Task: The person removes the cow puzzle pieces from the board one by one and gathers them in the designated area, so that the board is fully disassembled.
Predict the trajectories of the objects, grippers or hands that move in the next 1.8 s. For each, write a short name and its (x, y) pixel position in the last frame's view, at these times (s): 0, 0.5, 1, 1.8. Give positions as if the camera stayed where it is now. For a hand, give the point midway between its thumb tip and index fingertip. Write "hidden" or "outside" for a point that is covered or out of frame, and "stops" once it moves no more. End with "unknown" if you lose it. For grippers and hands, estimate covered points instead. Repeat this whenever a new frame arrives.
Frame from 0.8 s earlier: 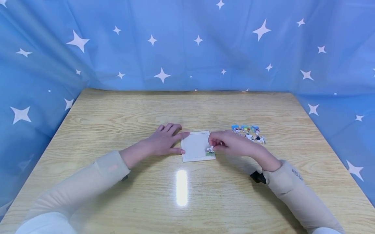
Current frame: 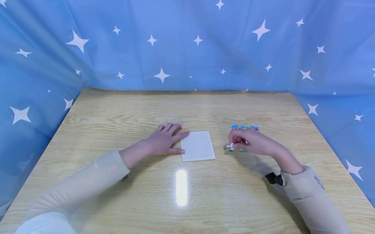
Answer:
cow puzzle piece: (230, 148) (242, 147) (253, 147) (265, 150)
right hand: (238, 146) (249, 146) (261, 145) (272, 147)

